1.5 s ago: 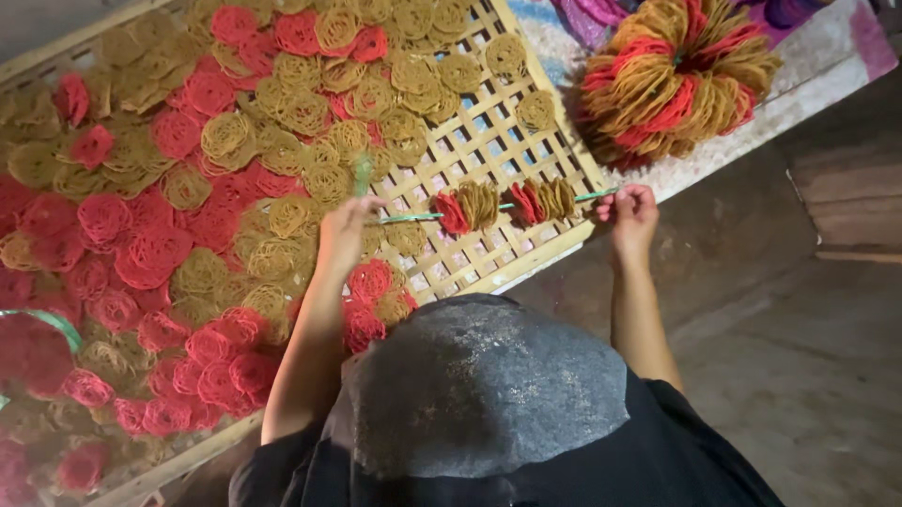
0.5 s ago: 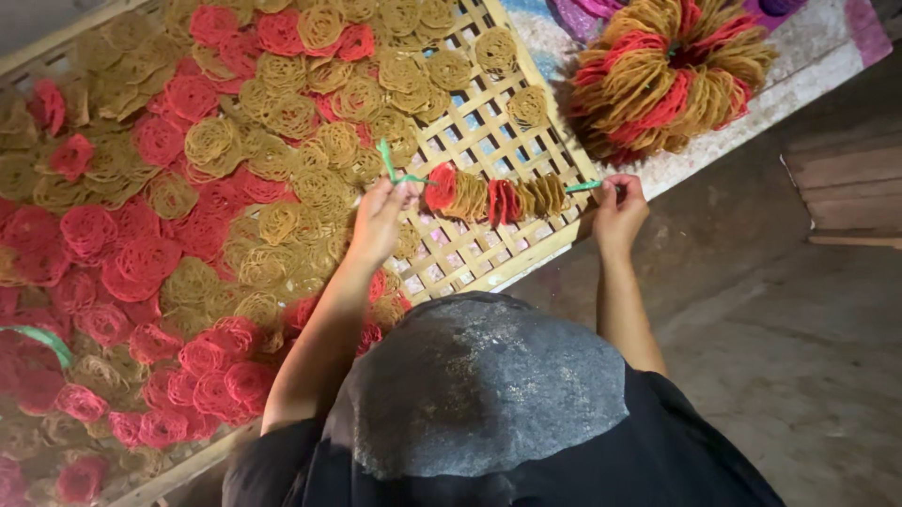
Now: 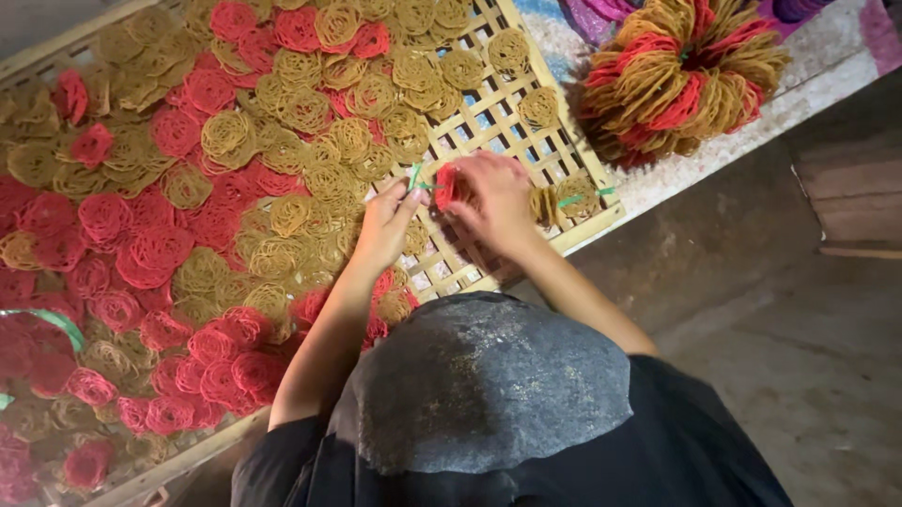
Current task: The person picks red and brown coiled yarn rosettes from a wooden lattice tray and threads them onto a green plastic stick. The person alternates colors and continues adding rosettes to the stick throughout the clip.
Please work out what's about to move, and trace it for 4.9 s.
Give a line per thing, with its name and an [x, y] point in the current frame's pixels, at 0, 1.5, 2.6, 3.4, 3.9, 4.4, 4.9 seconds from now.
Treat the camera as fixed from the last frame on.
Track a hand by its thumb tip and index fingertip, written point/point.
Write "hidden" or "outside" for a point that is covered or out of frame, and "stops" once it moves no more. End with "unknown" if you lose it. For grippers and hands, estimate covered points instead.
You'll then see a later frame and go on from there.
green plastic strip strung with rosettes: [543, 203] [490, 206] [471, 202] [529, 210] [538, 197] [500, 211] [502, 203]
left hand: [417, 194]/[422, 203] [435, 210]/[438, 192] [400, 199]/[400, 195] [404, 196]/[403, 193] [370, 210]/[381, 204] [375, 248]/[380, 245] [378, 266]/[385, 259]
right hand: [455, 205]/[460, 168] [488, 224]/[493, 185] [478, 233]/[480, 178] [446, 224]/[440, 194] [448, 207]/[447, 206] [382, 253]/[372, 223] [392, 266]/[392, 260]

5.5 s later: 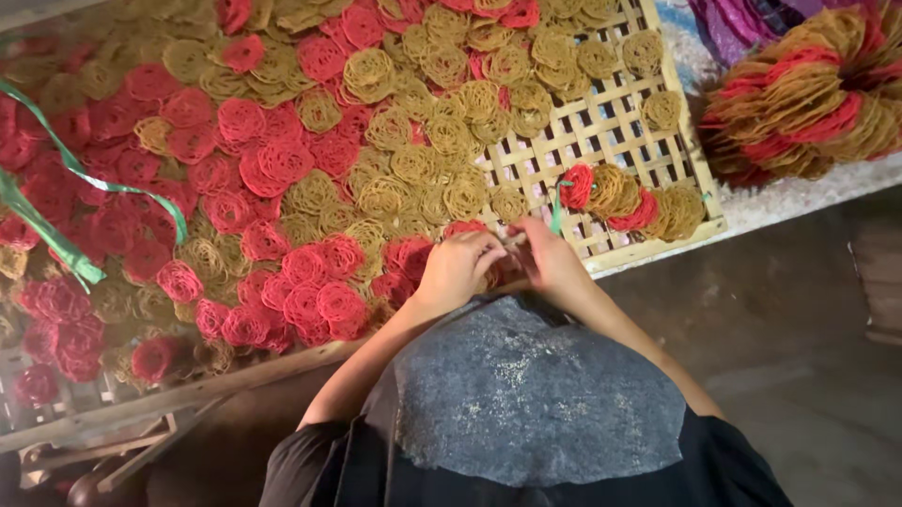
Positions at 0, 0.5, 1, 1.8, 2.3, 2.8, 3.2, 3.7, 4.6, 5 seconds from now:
green plastic strip strung with rosettes: [627, 203] [630, 216] [620, 217] [618, 210] [645, 221] [631, 225] [632, 222] [629, 217] [630, 224] [623, 223]
brown coiled rosette: [507, 201] [507, 201] [472, 204] [475, 214] [555, 197] hidden hidden hidden hidden hidden
brown coiled rosette: hidden hidden hidden hidden hidden hidden [487, 190] [494, 189] [536, 206] hidden
left hand: [502, 251]/[496, 247] [490, 248]/[494, 251] [456, 206]/[454, 198] [472, 219]/[474, 204] [481, 195]/[487, 185] [509, 198]/[487, 190] [473, 205]/[490, 173] [487, 196]/[491, 190] [507, 193]/[504, 189] [527, 192]/[523, 185]
right hand: [506, 263]/[515, 235] [504, 260]/[503, 254] [494, 225]/[497, 221] [498, 226]/[477, 190] [570, 205]/[562, 196] [525, 203]/[527, 198] [536, 199]/[539, 199] [516, 200]/[518, 194] [552, 208]/[542, 195] [526, 202]/[532, 182]

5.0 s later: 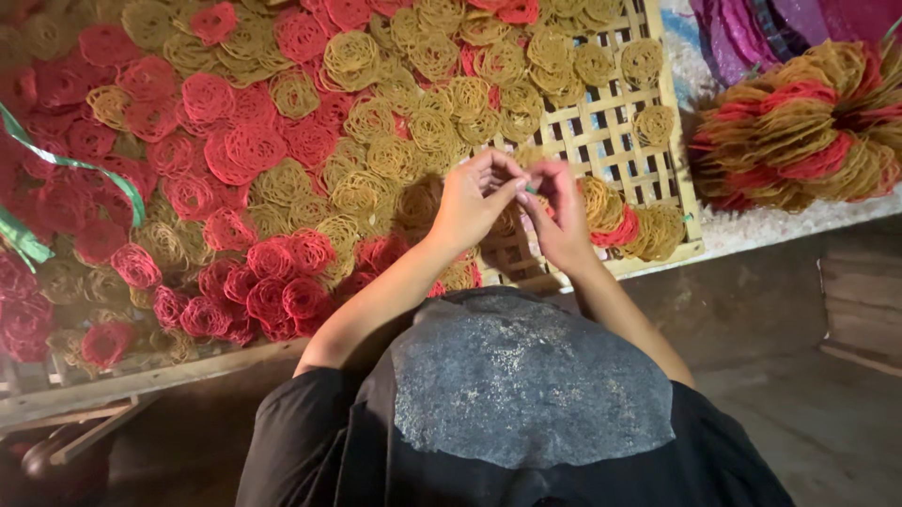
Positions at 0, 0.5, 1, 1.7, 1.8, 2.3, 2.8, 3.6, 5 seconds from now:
brown coiled rosette: hidden [448, 158] [483, 176] [491, 194] [505, 196] [526, 200] hidden hidden hidden
brown coiled rosette: hidden hidden hidden hidden hidden hidden hidden [458, 173] [491, 182]
left hand: [522, 183]/[518, 176] [439, 141]/[443, 118] [467, 172]/[479, 163] [483, 190]/[488, 177] [476, 182]/[485, 171] [515, 164]/[526, 150] [458, 114]/[460, 93] [461, 177]/[450, 157] [473, 190]/[484, 168]
right hand: [520, 194]/[528, 173] [525, 191]/[523, 179] [507, 185]/[504, 173] [502, 196]/[500, 180] [515, 195]/[515, 181] [529, 175]/[529, 175] [544, 172]/[542, 168] [517, 174]/[520, 171] [504, 187]/[506, 183]

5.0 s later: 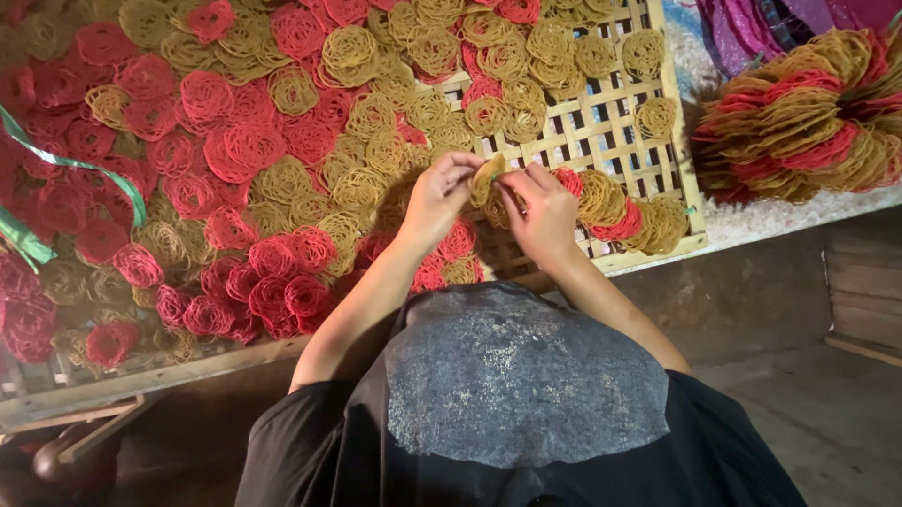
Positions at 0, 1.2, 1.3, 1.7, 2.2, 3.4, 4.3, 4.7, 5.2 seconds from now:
green plastic strip strung with rosettes: [612, 213] [615, 219] [626, 225] [627, 223] [614, 211] [622, 216] [614, 213] stops
brown coiled rosette: [486, 180] [522, 194] [533, 196] [527, 193] hidden hidden hidden hidden hidden
brown coiled rosette: hidden hidden hidden [449, 173] [469, 183] [527, 189] hidden hidden hidden
brown coiled rosette: hidden hidden hidden hidden hidden [489, 214] [477, 197] [482, 193] [491, 197]
left hand: [469, 189]/[479, 167] [499, 179]/[501, 159] [481, 194]/[483, 164] [452, 207]/[458, 183] [451, 177]/[464, 166] [488, 171]/[495, 163] [459, 189]/[472, 176] [467, 189]/[479, 175] [478, 206]/[488, 187]
right hand: [500, 186]/[502, 182] [532, 174]/[531, 180] [554, 172]/[549, 174] [547, 180]/[544, 176] [496, 191]/[497, 187] [543, 194]/[537, 184] [515, 200]/[511, 190] [504, 204]/[501, 195] [503, 199]/[512, 182]

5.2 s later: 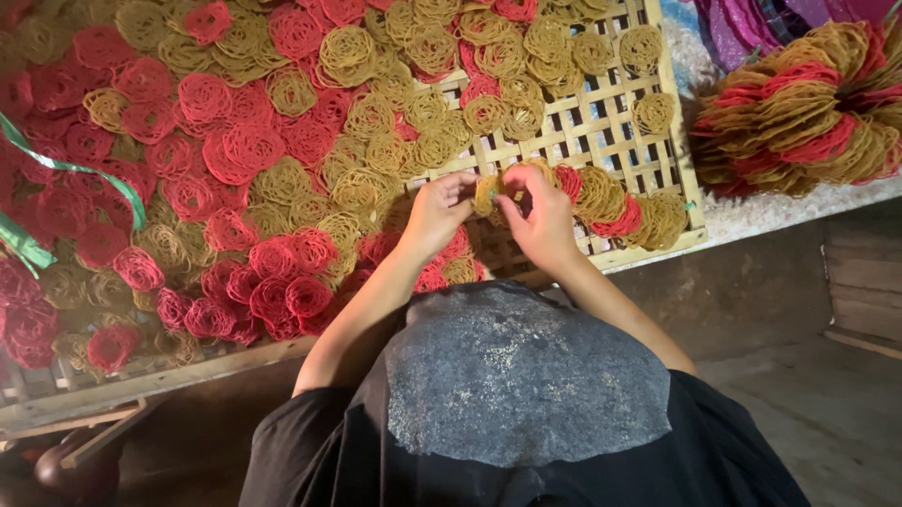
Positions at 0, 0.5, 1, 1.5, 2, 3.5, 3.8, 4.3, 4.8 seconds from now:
brown coiled rosette: [488, 194] [501, 205] [511, 210] [509, 212] [510, 212] hidden hidden hidden hidden
brown coiled rosette: hidden hidden hidden hidden hidden [474, 173] [483, 177] [489, 187] [507, 198]
left hand: [476, 204]/[485, 184] [480, 200]/[481, 196] [496, 215]/[498, 203] [499, 218]/[497, 209] [496, 213]/[492, 203] [468, 181]/[453, 168] [485, 189]/[469, 172] [473, 192]/[482, 174] [467, 177]/[471, 170]
right hand: [500, 196]/[509, 179] [516, 201]/[519, 189] [524, 207]/[532, 196] [519, 209]/[526, 198] [523, 210]/[524, 202] [494, 186]/[497, 179] [495, 187]/[497, 179] [503, 188]/[504, 161] [523, 200]/[522, 188]

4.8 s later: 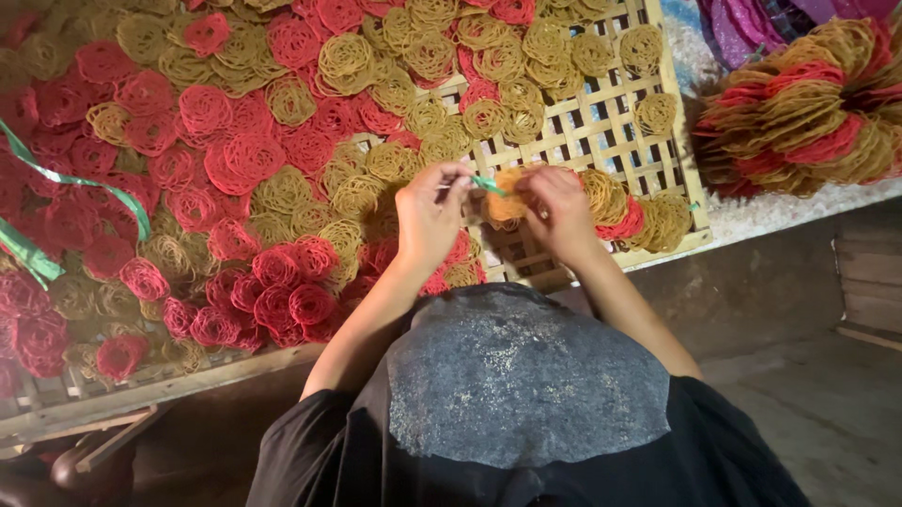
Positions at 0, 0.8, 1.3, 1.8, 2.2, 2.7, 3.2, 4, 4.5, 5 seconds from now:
red coiled rosette: [295, 41] [295, 41] [438, 130] [481, 168] [488, 171] [482, 171] stops
left hand: [465, 181]/[470, 173] [297, 78]/[267, 30] [424, 144]/[416, 121] [474, 179]/[466, 157] [473, 186]/[479, 159] [468, 175]/[471, 153] [470, 180]/[472, 158] [474, 180]/[475, 160] [477, 186]/[477, 164] [469, 181]/[470, 160]
right hand: [522, 202]/[520, 189] [534, 180]/[534, 175] [504, 167]/[506, 162] [495, 178]/[497, 169] [497, 179]/[501, 171] [508, 178]/[502, 171] [497, 181]/[498, 171] [497, 181]/[491, 168] [502, 167]/[500, 157] [505, 173]/[510, 167]

